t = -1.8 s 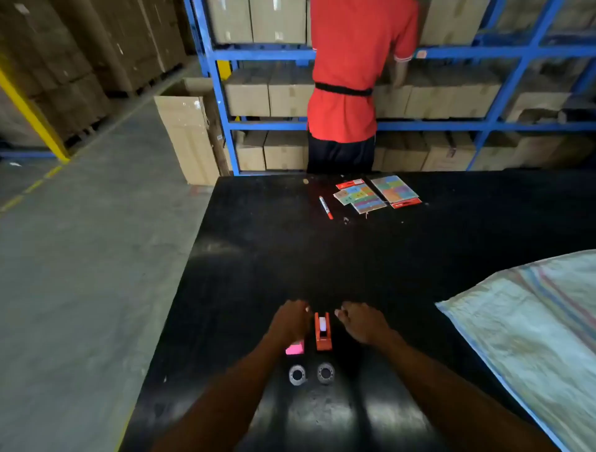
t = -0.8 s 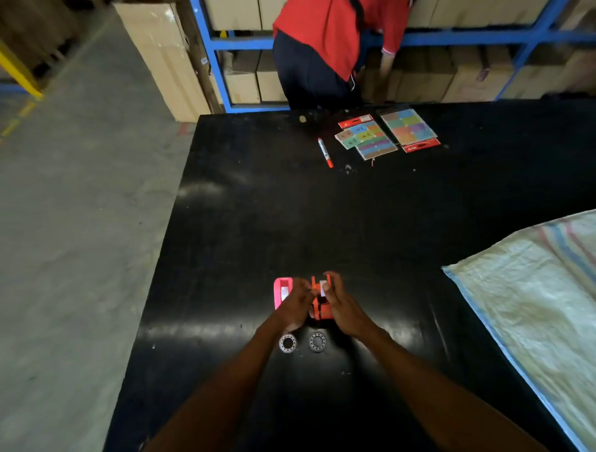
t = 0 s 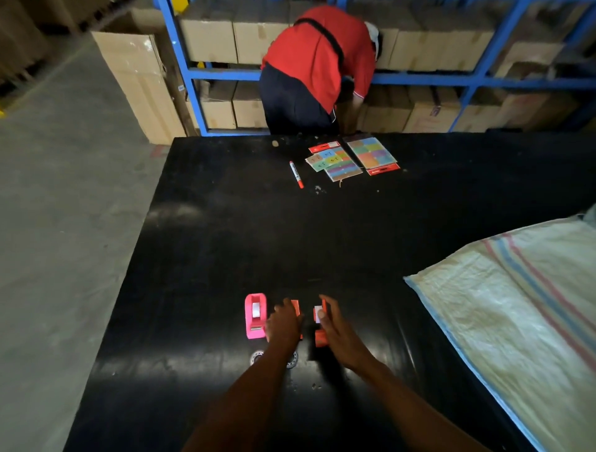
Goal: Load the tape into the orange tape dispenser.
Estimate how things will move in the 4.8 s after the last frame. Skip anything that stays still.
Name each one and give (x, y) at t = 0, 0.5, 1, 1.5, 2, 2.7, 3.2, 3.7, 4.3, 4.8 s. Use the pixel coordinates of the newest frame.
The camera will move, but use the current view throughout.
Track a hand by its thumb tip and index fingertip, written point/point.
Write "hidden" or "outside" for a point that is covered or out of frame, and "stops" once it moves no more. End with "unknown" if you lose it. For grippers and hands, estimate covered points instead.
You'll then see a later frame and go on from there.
orange tape dispenser body: (322, 324) (322, 326) (330, 334) (339, 335) (374, 334) (359, 341) (339, 357) (312, 360) (284, 340) (319, 334)
thin whitish tape roll: (318, 314) (319, 314) (325, 320) (333, 322) (330, 355) (337, 360) stops
clear tape roll: (291, 359) (291, 359) (291, 359) (291, 359) (291, 359) (291, 357) (297, 358) (295, 345) (282, 328) (319, 315)
left hand: (301, 315)/(287, 307) (297, 309)/(283, 306) (323, 331)/(324, 311) (333, 322)/(333, 312) (335, 359)/(331, 348) (301, 371)/(293, 347) (307, 370)/(296, 349) (305, 365)/(300, 342) (284, 346)/(280, 327) (285, 321)/(286, 318)
right hand: (317, 309)/(318, 296) (320, 310)/(319, 297) (329, 317)/(324, 305) (336, 315)/(331, 302) (375, 318)/(375, 303) (359, 326)/(358, 313) (337, 343)/(331, 330) (307, 345)/(302, 330) (279, 331)/(280, 314) (321, 324)/(318, 304)

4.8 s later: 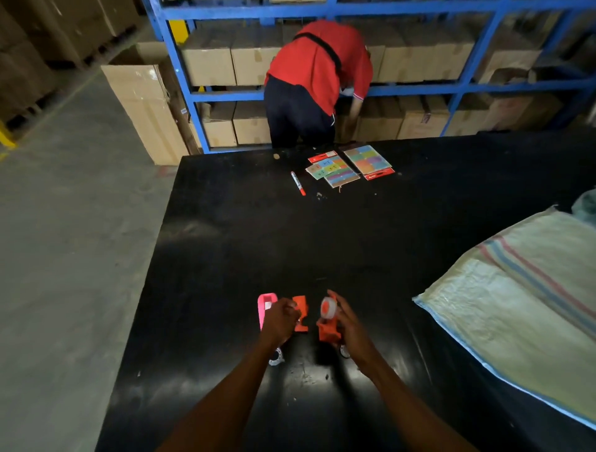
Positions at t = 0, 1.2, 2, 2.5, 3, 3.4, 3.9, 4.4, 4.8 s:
orange tape dispenser body: (329, 322) (331, 300) (318, 307) (316, 310) (304, 308) (291, 303) (296, 304) (282, 309) (277, 296)
orange tape dispenser side half: (300, 313) (319, 299) (308, 306) (307, 308) (296, 306) (283, 300) (287, 301) (273, 306) (269, 294)
clear tape roll: (328, 308) (329, 288) (313, 296) (312, 298) (301, 296) (289, 290) (293, 293) (276, 295) (273, 288)
left hand: (296, 315)/(298, 312) (323, 298)/(320, 280) (315, 308)/(310, 289) (312, 307)/(310, 290) (295, 292)/(310, 300) (279, 286)/(296, 293) (284, 288)/(299, 295) (273, 294)/(287, 300) (262, 285)/(280, 293)
right hand: (330, 313)/(327, 297) (332, 290)/(326, 278) (319, 289)/(312, 278) (318, 291)/(310, 284) (309, 297)/(308, 271) (296, 292)/(292, 278) (295, 285)/(293, 282) (281, 299)/(280, 299) (278, 329)/(275, 328)

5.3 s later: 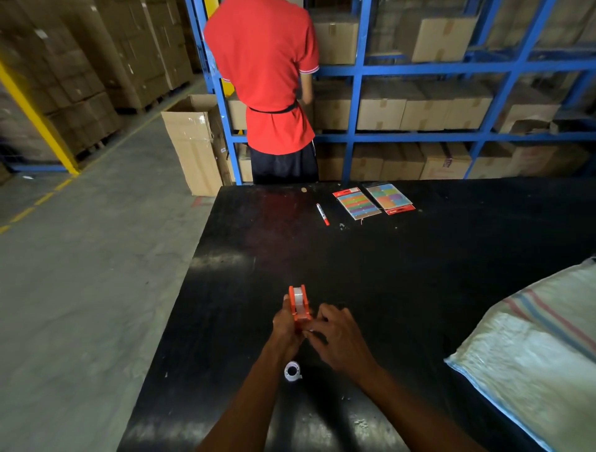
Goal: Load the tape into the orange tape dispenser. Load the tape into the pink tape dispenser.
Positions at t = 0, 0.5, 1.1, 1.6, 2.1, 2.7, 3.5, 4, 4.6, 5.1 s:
orange tape dispenser body: (302, 308) (310, 306) (321, 307) (327, 320) (330, 328) (329, 327) (323, 327) stops
orange tape dispenser side half: (294, 308) (303, 304) (315, 300) (322, 308) (325, 312) (324, 313) hidden hidden hidden hidden
clear tape roll: (299, 299) (306, 298) (317, 300) (325, 318) (327, 328) stops
left hand: (290, 297)/(303, 307) (299, 295)/(314, 306) (311, 304)/(313, 301) (319, 324)/(325, 317) (328, 329)/(335, 321) (326, 333)/(330, 318) (270, 327)/(275, 311) (282, 349)/(276, 310) (288, 346)/(280, 310) (279, 320)/(278, 317)
right hand: (305, 334)/(303, 330) (322, 307)/(319, 307) (323, 311)/(323, 303) (326, 323)/(324, 320) (327, 329)/(326, 330) (333, 329)/(331, 332) (317, 319)/(314, 324) (289, 328)/(291, 320) (289, 323)/(287, 313) (282, 320)/(283, 317)

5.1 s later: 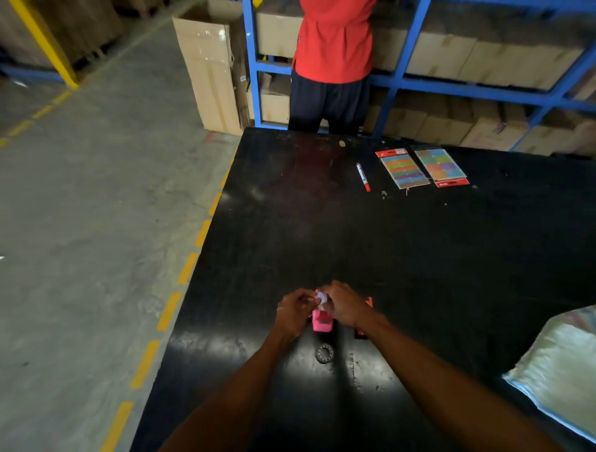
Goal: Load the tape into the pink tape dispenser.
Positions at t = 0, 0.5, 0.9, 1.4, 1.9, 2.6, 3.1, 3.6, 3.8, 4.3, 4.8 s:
clear tape roll: (324, 353) (324, 353) (324, 353) (324, 353) (324, 353) (324, 355) (328, 324) (324, 323) (324, 322) (331, 306) (327, 304)
thin whitish tape roll: (322, 298) (324, 293) (328, 299) (333, 307) (349, 367) stops
small clear plastic spindle: (319, 299) (319, 299) (322, 301) (323, 308) (320, 312) (311, 317) (320, 326) (320, 326) (321, 325) hidden hidden
left hand: (319, 303)/(318, 299) (318, 301)/(320, 297) (320, 303)/(322, 302) (320, 310)/(323, 309) (314, 311)/(318, 312) (305, 317)/(310, 317) (317, 326)/(323, 328) (319, 325)/(323, 327) (318, 325)/(322, 326) (315, 314)/(316, 312) (321, 312)/(317, 292)
right hand: (322, 303)/(322, 299) (322, 302)/(324, 286) (328, 305)/(327, 293) (328, 316)/(334, 303) (347, 378)/(345, 362) (324, 361)/(322, 343) (326, 337)/(329, 319) (323, 335)/(325, 318) (324, 333)/(326, 318) (332, 314)/(332, 297) (327, 305)/(326, 293)

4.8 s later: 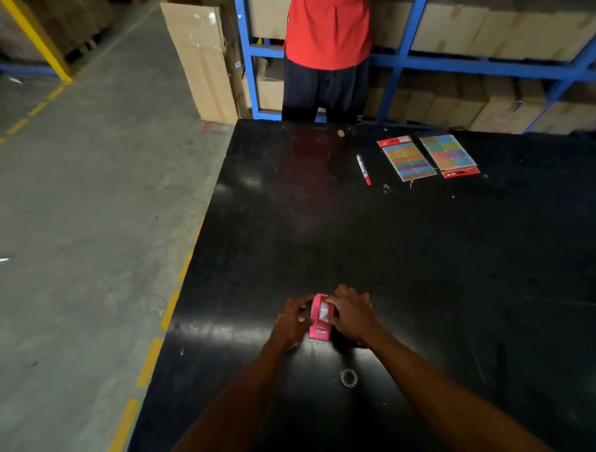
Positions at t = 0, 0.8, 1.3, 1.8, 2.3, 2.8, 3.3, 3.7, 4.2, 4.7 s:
left hand: (317, 322)/(313, 299) (315, 324)/(313, 294) (321, 325)/(315, 294) (318, 323)/(314, 293) (317, 325)/(316, 292) (320, 326)/(320, 291) (318, 325)/(316, 291) (318, 328)/(316, 294) (322, 332)/(314, 293) (314, 338)/(301, 305)
right hand: (323, 315)/(323, 301) (326, 303)/(322, 299) (323, 304)/(324, 306) (324, 304)/(324, 309) (324, 337)/(325, 333) (322, 337)/(320, 334) (328, 344)/(328, 348) (327, 348)/(323, 346) (326, 347)/(323, 345) (341, 356)/(337, 351)

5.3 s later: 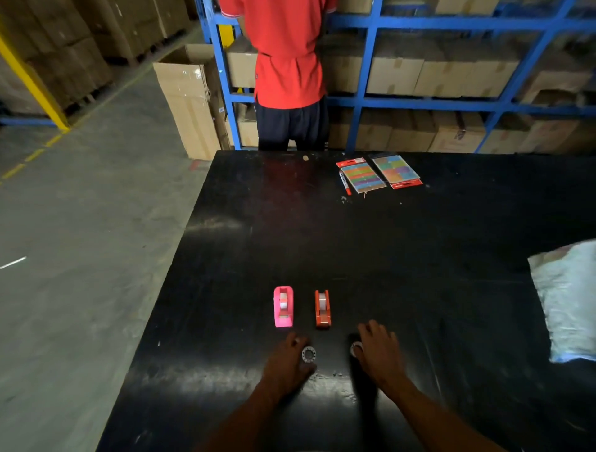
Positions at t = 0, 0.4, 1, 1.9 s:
thin whitish tape roll: (358, 349) (350, 354) (260, 322) (258, 308)
thin whitish tape roll: (308, 354) (305, 359) (233, 324) (242, 311)
left hand: (316, 366)/(312, 342) (311, 364)/(313, 353) (234, 329)/(234, 313) (240, 314)/(241, 302)
right hand: (355, 350)/(358, 335) (348, 360)/(345, 348) (258, 323)/(256, 314) (259, 305)/(256, 289)

